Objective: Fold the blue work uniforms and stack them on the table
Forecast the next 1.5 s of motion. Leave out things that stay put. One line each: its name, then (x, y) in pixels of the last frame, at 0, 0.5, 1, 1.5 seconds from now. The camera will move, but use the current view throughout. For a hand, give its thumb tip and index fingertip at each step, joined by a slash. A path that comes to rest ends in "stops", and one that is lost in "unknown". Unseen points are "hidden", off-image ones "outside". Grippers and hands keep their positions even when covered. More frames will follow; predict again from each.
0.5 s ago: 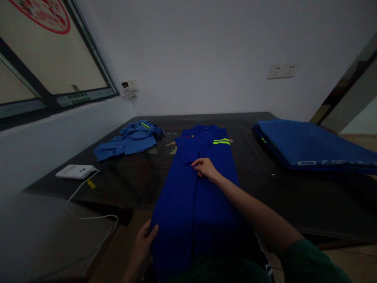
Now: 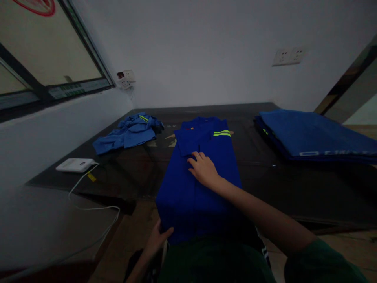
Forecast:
right hand: (191, 169)/(188, 162) (187, 207)/(179, 191) (230, 240)/(222, 236) (227, 233)/(223, 229)

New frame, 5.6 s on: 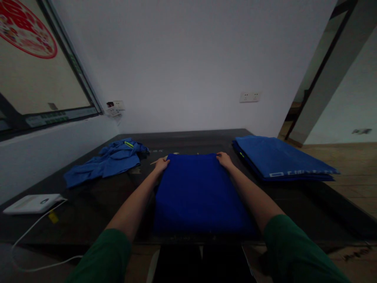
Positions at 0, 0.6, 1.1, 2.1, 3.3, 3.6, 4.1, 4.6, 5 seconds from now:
dark royal blue work uniform: (197, 191) (197, 189) (196, 188) (193, 191) (192, 186) (189, 188) (190, 188) (193, 190) (195, 190)
left hand: (171, 160)/(169, 161) (158, 166)/(158, 165) (148, 220)/(147, 202) (153, 209)/(158, 203) (155, 224)/(160, 217) (164, 215)/(170, 207) (180, 218)/(183, 201) (187, 209)/(186, 199) (189, 205)/(190, 194)
right hand: (217, 157)/(217, 155) (203, 153)/(201, 148) (165, 169)/(168, 162) (164, 158)/(169, 157) (161, 160)/(160, 159) (157, 164)/(160, 160) (160, 169)/(160, 163) (209, 152)/(211, 155) (208, 153)/(208, 154)

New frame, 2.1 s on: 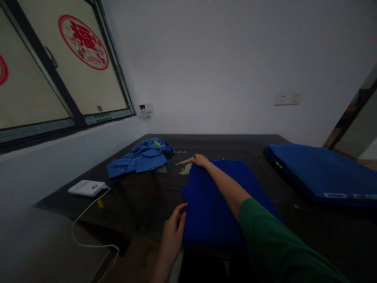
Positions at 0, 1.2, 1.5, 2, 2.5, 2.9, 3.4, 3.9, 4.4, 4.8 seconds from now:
left hand: (186, 211)/(188, 205) (187, 227)/(192, 220) (198, 220)/(204, 212) (212, 226)/(214, 208) (220, 218)/(217, 206) (222, 214)/(221, 202) (222, 214)/(222, 201) (214, 177)/(214, 171) (205, 171)/(199, 165) (203, 172)/(199, 166)
right hand: (190, 160)/(194, 160) (187, 161)/(186, 161) (184, 166)/(186, 162) (187, 170)/(186, 165) (238, 158)/(240, 161) (236, 159)/(236, 160) (234, 161)/(236, 159) (220, 173)/(224, 166) (234, 169)/(237, 163) (239, 172)/(239, 163)

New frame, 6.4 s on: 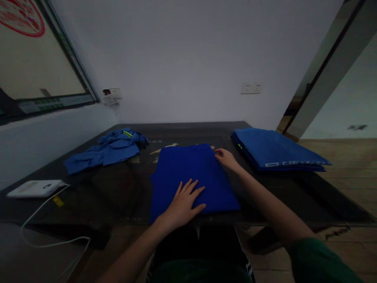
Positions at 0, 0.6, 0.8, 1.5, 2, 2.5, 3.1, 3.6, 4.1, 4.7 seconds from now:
dark royal blue work uniform: (190, 178) (192, 181) (193, 179) (192, 179) (189, 178) (191, 179) (190, 180) (189, 182) (190, 181) (262, 148)
left hand: (203, 206)/(204, 188) (206, 203)/(206, 187) (206, 204)/(206, 187) (192, 188)/(193, 179) (188, 191)/(187, 180) (171, 185)/(169, 176) (158, 169)/(158, 164) (163, 161)/(163, 163) (170, 154)/(170, 149) (231, 122)/(230, 117)
right hand: (215, 157)/(214, 153) (205, 144)/(206, 145) (206, 143)/(207, 143) (201, 151)/(202, 145) (200, 149)/(206, 146) (198, 166)/(200, 158) (229, 176)/(227, 168) (219, 175)/(214, 175) (225, 170)/(221, 162) (296, 140)/(290, 137)

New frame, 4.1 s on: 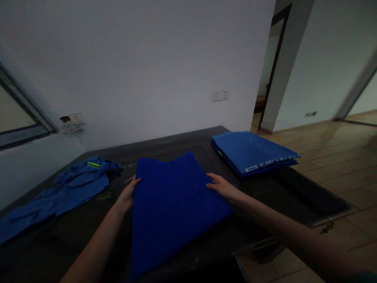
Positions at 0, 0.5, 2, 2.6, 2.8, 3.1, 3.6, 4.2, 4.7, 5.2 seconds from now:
dark royal blue work uniform: (174, 204) (239, 152) (255, 151) (253, 146) stops
light blue work uniform with neon stripes: (68, 191) (68, 191) (68, 191) (75, 189) (80, 191) (88, 194) (144, 203) (164, 213) (163, 213) (174, 219)
left hand: (144, 180)/(145, 173) (205, 132)/(203, 126) (206, 151)/(205, 147) (90, 192)/(88, 186) unknown
right hand: (206, 186)/(201, 177) (266, 139)/(261, 137) (264, 142)/(263, 137) (203, 201)/(197, 192) (203, 199)/(198, 190) (202, 198)/(197, 188) (202, 189)/(199, 185) (203, 195)/(200, 193) (231, 165)/(232, 165) (256, 184)/(247, 179)

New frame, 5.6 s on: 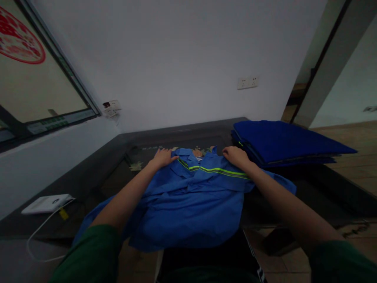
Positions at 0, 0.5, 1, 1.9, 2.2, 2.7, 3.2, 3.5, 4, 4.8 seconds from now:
light blue work uniform with neon stripes: (188, 197) (184, 194) (180, 207) (182, 205) (185, 207) (186, 206) stops
left hand: (178, 156)/(173, 152) (152, 152)/(154, 150) (133, 196)/(138, 193) (158, 207)/(159, 201) (159, 203)/(160, 203) (157, 202)/(157, 202) (156, 203)/(159, 201) (188, 231)/(198, 227) (181, 213)/(179, 221) (178, 214)/(181, 213)
right hand: (225, 154)/(223, 155) (229, 150)/(228, 151) (246, 188)/(241, 189) (225, 218)/(218, 199) (233, 235)/(229, 228) (242, 232)/(231, 217) (233, 237)/(228, 229) (229, 233)/(223, 230) (233, 222)/(225, 225) (220, 232)/(215, 225)

